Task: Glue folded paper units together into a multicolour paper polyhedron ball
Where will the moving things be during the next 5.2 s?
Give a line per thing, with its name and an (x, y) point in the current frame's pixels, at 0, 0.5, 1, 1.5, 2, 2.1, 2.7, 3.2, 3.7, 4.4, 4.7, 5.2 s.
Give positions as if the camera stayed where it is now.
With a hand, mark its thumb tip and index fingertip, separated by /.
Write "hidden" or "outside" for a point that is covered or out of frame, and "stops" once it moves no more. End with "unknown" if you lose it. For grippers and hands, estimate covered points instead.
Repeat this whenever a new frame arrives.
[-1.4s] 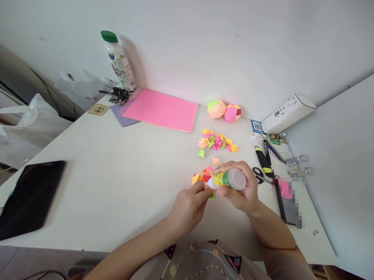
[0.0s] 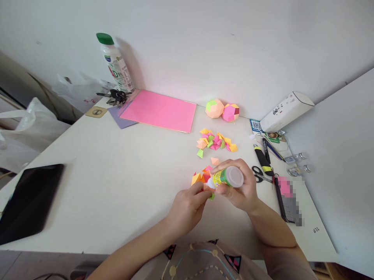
glue bottle with yellow-green label: (226, 178) (241, 169) (237, 176) (238, 176) (236, 176) (237, 177) (248, 171) (248, 165) (241, 170) stops
partly assembled multicolour paper ball: (203, 180) (208, 179) (211, 179) (211, 180) (211, 180) (211, 180) (212, 181) (215, 192) (216, 193) (213, 187) (214, 189) (215, 207)
left hand: (202, 194)/(213, 196) (208, 195)/(214, 199) (209, 197)/(214, 202) (210, 199)/(215, 203) (210, 200)/(218, 205) (210, 201)/(218, 204) (207, 200)/(215, 203) (208, 211)/(213, 216) (211, 212)/(214, 218) (212, 207)/(217, 210) (213, 211)/(213, 211) (210, 213)/(203, 218)
right hand: (216, 191)/(222, 173) (250, 167)/(241, 163) (243, 182)/(234, 169) (239, 181)/(234, 172) (238, 182)/(232, 173) (238, 183)/(232, 172) (262, 165)/(246, 165) (245, 163)/(249, 164) (237, 170)/(242, 172) (215, 205)/(215, 201) (230, 201)/(229, 200) (232, 218)/(232, 215)

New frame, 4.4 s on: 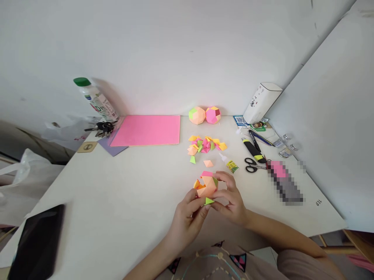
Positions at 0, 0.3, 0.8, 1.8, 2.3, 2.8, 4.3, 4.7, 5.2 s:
partly assembled multicolour paper ball: (206, 186) (208, 188) (212, 204) (214, 185) (208, 202) (205, 198) (206, 201) stops
left hand: (208, 205)/(214, 206) (210, 208)/(211, 208) (209, 211)/(204, 218) (199, 185)/(211, 186) (199, 186)/(212, 186) (198, 187)/(204, 182) (202, 191)/(205, 186) stops
right hand: (211, 202)/(210, 199) (223, 194)/(223, 194) (230, 210)/(230, 207) (226, 186)/(225, 188) (224, 205)/(222, 201) (218, 207)/(222, 203) (214, 203)/(216, 204) (215, 201)/(214, 205) (214, 204)/(213, 206)

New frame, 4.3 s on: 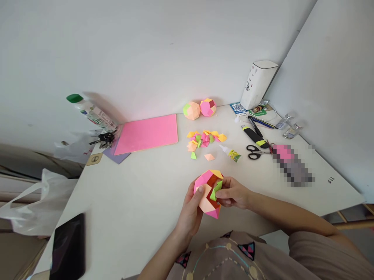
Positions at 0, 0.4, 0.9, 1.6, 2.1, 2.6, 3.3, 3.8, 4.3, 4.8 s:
left hand: (202, 184)/(207, 179) (202, 184)/(207, 180) (203, 184)/(207, 179) (201, 184)/(204, 177) (201, 185)/(202, 177) stops

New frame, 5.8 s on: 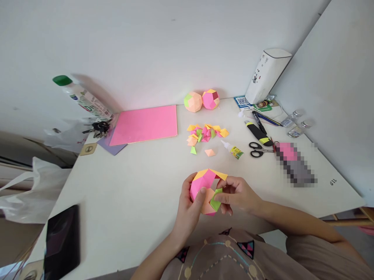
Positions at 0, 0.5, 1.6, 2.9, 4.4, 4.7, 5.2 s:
partly assembled multicolour paper ball: (207, 191) (208, 191) (208, 191) (216, 194) (213, 194) stops
left hand: (202, 185)/(199, 174) (203, 186)/(199, 174) (205, 188)/(197, 173) (228, 227)/(209, 176) (223, 209)/(216, 179) stops
right hand: (214, 198)/(218, 194) (214, 198)/(217, 198) (214, 200)/(216, 203) (221, 191)/(227, 199) (216, 191)/(225, 200) (216, 193)/(222, 200) (216, 194)/(221, 200)

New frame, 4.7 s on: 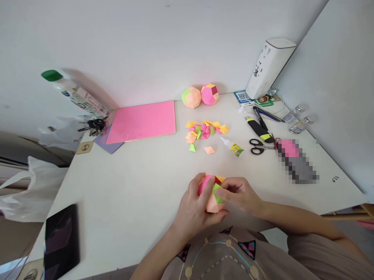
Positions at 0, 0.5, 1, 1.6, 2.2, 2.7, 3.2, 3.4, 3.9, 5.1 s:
left hand: (223, 207)/(216, 177) (224, 209)/(215, 176) (224, 208)/(216, 177) (226, 211)/(214, 175) (224, 209)/(210, 174) (224, 209)/(209, 174) (223, 208)/(206, 172) (223, 213)/(205, 172) (199, 188)/(201, 171) (200, 206)/(204, 207)
right hand: (215, 192)/(221, 199) (215, 194)/(220, 199) (215, 193)/(218, 197) (218, 187)/(220, 195) (217, 196)/(222, 198) (217, 196)/(224, 198) (220, 204)/(222, 202) (219, 206)/(223, 203) (219, 208)/(221, 205) (225, 163)/(221, 164)

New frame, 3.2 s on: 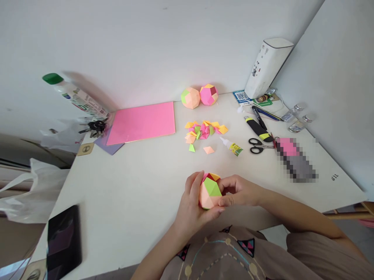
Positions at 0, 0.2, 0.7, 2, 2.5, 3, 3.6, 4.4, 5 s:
partly assembled multicolour paper ball: (210, 191) (210, 190) (210, 187) (208, 191) (208, 191) (208, 191) (212, 161) (208, 158) (208, 158)
peach folded paper unit: (209, 150) (209, 150) (209, 150) (209, 150) (209, 150) (210, 151) (223, 147) (210, 184) (213, 189)
left hand: (222, 207)/(205, 172) (222, 211)/(204, 171) (199, 188)/(200, 171) (200, 205)/(203, 206) (211, 217)/(216, 222) (208, 210)/(195, 172) (199, 164)/(197, 147) (212, 189)/(218, 189) (215, 192)/(213, 195)
right hand: (219, 203)/(221, 201) (218, 204)/(223, 202) (218, 207)/(220, 204) (225, 162)/(220, 163) (213, 155)/(208, 150) (214, 154)/(208, 152) (230, 151)/(221, 148) (221, 194)/(212, 190) (232, 155)/(234, 143)

